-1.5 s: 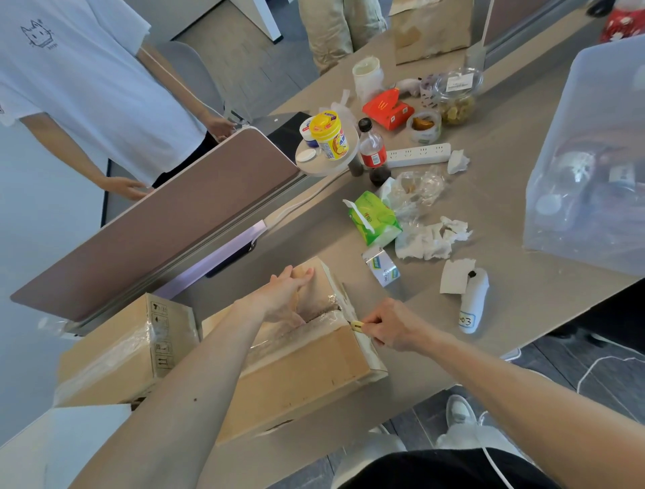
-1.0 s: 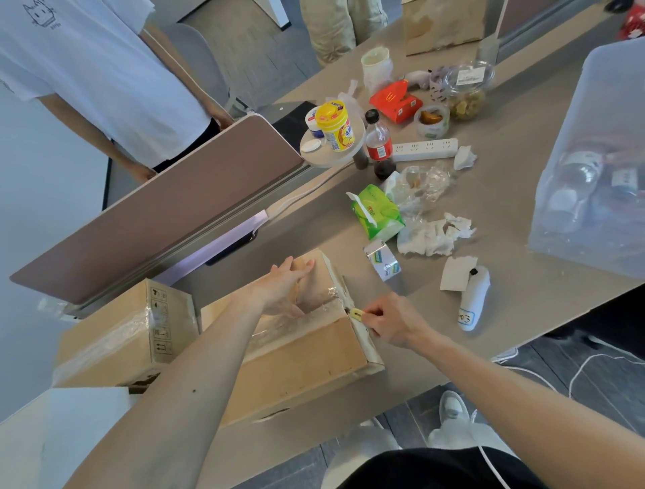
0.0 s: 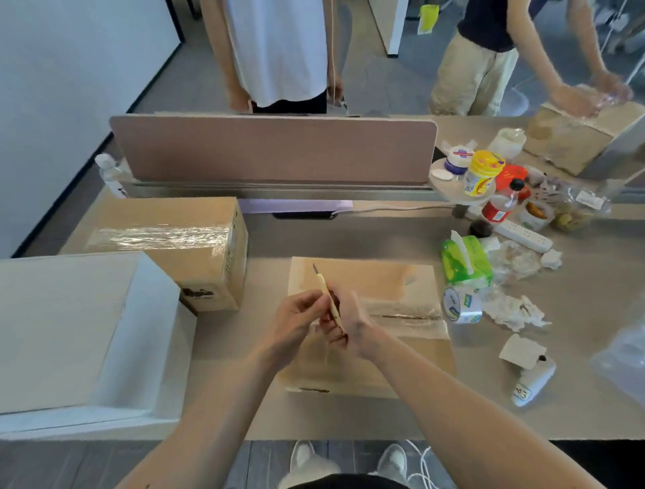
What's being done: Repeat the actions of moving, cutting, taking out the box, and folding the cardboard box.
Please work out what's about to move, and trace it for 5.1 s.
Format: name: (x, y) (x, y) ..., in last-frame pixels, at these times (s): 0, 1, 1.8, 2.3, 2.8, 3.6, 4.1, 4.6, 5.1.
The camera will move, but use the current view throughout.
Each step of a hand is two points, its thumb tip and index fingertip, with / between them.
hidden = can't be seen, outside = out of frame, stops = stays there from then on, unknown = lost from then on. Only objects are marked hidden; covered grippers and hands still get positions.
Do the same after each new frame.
yellow utility knife: (329, 297) (273, 307) (270, 313) (268, 328) (268, 340) (254, 370) (259, 391) stops
left hand: (332, 296)/(337, 309) (274, 307)/(274, 324) (271, 315)/(257, 330) (270, 329)/(253, 343) (269, 343)/(252, 364) (253, 377)/(255, 389) (261, 389)/(263, 391) (263, 315)/(258, 320) (337, 306)/(337, 263)
right hand: (324, 284)/(328, 314) (310, 320)/(320, 290) (306, 319)/(319, 291) (309, 319)/(319, 290) (308, 318)/(318, 290) (310, 319)/(320, 292) (313, 322)/(321, 293) (331, 327)/(332, 307) (355, 348)/(375, 312)

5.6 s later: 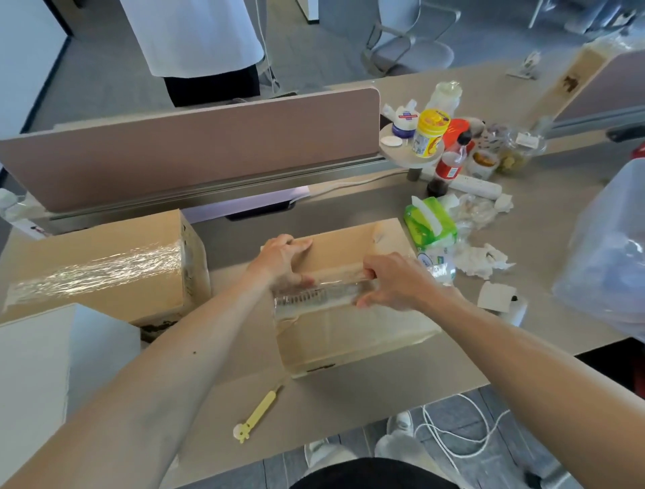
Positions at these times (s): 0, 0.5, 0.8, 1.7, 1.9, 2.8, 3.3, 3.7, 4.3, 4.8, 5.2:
brown cardboard box: (351, 297) (357, 319) (358, 322) (349, 302) (352, 301) (358, 302) (358, 307) (361, 305) (350, 295) stops
white box: hidden (367, 297) (367, 297) (367, 297) (367, 297) (367, 297) (367, 297) (367, 297) (379, 291) (377, 287) (379, 283)
left hand: (315, 281)/(307, 238) (332, 292)/(309, 237) (329, 283)/(307, 239) (291, 200)/(298, 167) (317, 223)/(297, 199) (323, 270)/(314, 261) (262, 273)/(262, 257) (276, 295)/(269, 281) (298, 298)/(278, 281) (324, 308)/(282, 290) (337, 300)/(290, 273)
right hand: (354, 300)/(374, 278) (387, 330)/(391, 293) (378, 327)/(394, 290) (376, 320)/(390, 285) (376, 318)/(390, 282) (369, 281)/(362, 264) (376, 258)/(371, 249) (434, 251)/(427, 239) (424, 285)/(414, 268) (416, 299)/(412, 280) (401, 296)/(402, 266)

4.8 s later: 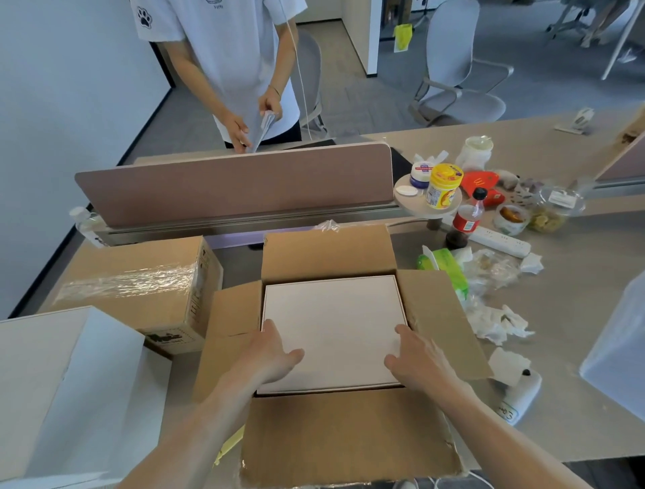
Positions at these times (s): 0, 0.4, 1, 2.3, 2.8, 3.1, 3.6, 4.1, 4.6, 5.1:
brown cardboard box: (335, 348) (335, 348) (335, 348) (335, 348) (335, 348) (335, 348) (335, 348) (335, 348) (335, 348) (337, 330)
white box: (333, 333) (335, 332) (335, 327) (265, 217) (114, 232) (54, 295) (55, 313) (60, 308) (38, 355) (38, 355)
left hand: (302, 345)/(269, 321) (316, 340)/(280, 306) (316, 336)/(285, 302) (242, 233)/(173, 184) outside outside outside outside (166, 340)/(166, 311) (280, 328)/(269, 300)
right hand: (394, 353)/(397, 332) (381, 347)/(390, 315) (377, 344)/(387, 308) (303, 221)/(329, 169) (5, 275)/(80, 187) outside outside outside (196, 318)/(203, 300) (422, 318)/(421, 307)

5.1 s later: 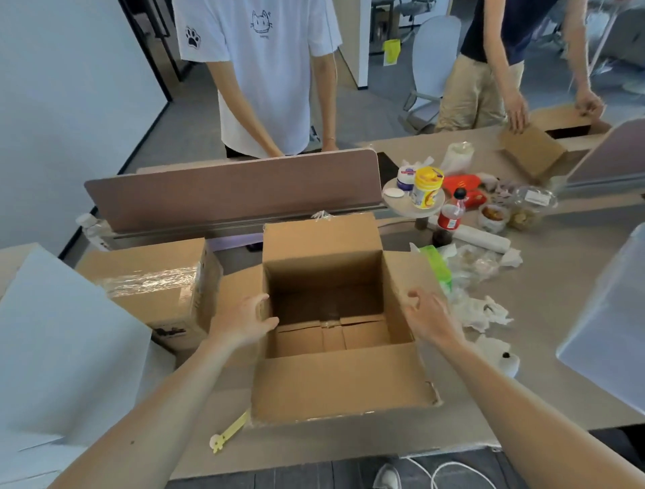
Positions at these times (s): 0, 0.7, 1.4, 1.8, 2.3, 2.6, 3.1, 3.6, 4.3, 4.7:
brown cardboard box: (331, 318) (332, 322) (335, 317) (335, 318) (333, 264) (331, 232) (325, 266) (332, 299) (320, 314) (323, 330)
left hand: (279, 317)/(268, 293) (255, 300)/(225, 290) (276, 290)/(280, 290) (276, 363)/(280, 329) (255, 265)/(268, 269) (256, 278)/(254, 232) (242, 225)/(253, 236) (262, 246)/(264, 273) (250, 272)/(252, 290) (258, 292)/(258, 306)
right hand: (407, 304)/(406, 295) (423, 294)/(442, 282) (393, 292)/(385, 290) (403, 360)/(393, 323) (394, 282)/(392, 271) (402, 246)/(402, 233) (392, 208)/(384, 217) (376, 250)/(384, 271) (360, 259)/(368, 268) (362, 271)/(373, 283)

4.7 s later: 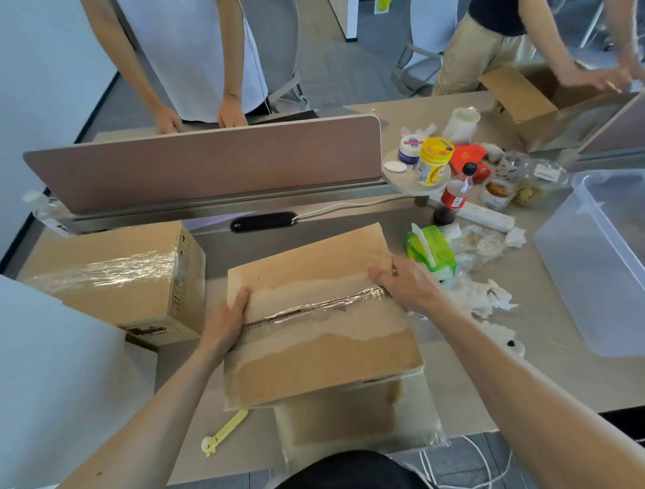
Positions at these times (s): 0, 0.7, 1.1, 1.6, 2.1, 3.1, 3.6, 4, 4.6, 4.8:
brown cardboard box: (321, 325) (305, 333) (300, 334) (302, 332) (300, 333) (291, 337) (288, 333) (285, 333) (303, 329) (304, 330)
yellow utility knife: (227, 430) (227, 430) (227, 430) (221, 425) (183, 380) (250, 305) (232, 325) (239, 327) (295, 317) (303, 316)
left hand: (246, 287)/(246, 300) (239, 291)/(236, 302) (205, 338)/(217, 353) (224, 435)/(214, 433) (189, 389)/(185, 400) (240, 349)/(239, 308) (240, 349)/(236, 303) (241, 349)/(235, 305) (276, 333)/(271, 289) (307, 340)/(287, 281)
right hand: (366, 264)/(378, 276) (361, 288)/(370, 294) (305, 304)/(303, 272) (256, 339)/(258, 301) (254, 337)/(258, 306) (259, 309)/(250, 310) (239, 319)/(250, 325) (244, 320)/(261, 317) (293, 314)/(308, 310) (310, 307)/(315, 306)

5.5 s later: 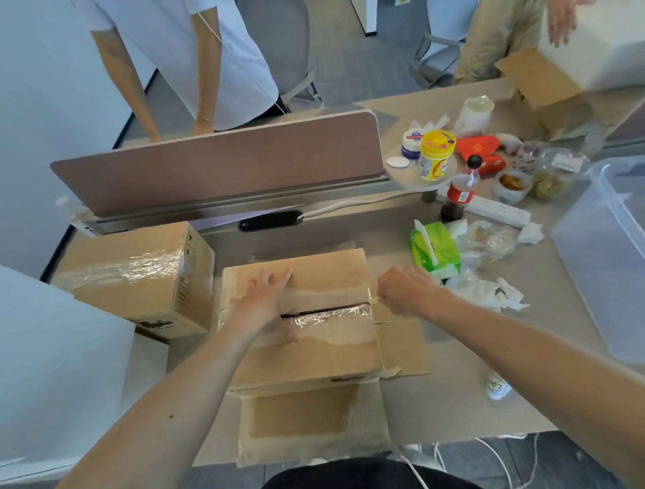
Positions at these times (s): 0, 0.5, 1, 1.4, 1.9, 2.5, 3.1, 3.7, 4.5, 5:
yellow utility knife: (376, 300) (391, 302) (388, 302) (383, 297) (381, 300) (379, 315) (384, 328) (402, 307) (281, 295) (222, 298)
left hand: (299, 339)/(289, 270) (297, 344)/(289, 272) (318, 317)/(333, 260) (318, 306)/(334, 256) (321, 307)/(336, 254) (321, 307)/(335, 255) (322, 308)/(337, 254) (317, 313)/(331, 256) (275, 295)/(285, 292) (218, 300)/(229, 303)
right hand: (386, 288)/(383, 289) (394, 296)/(414, 308) (397, 308)/(400, 324) (390, 305)/(391, 319) (387, 307)/(389, 324) (389, 325)/(393, 337) (394, 337)/(401, 349) (411, 317)/(404, 322) (279, 291)/(276, 302) (225, 293)/(212, 304)

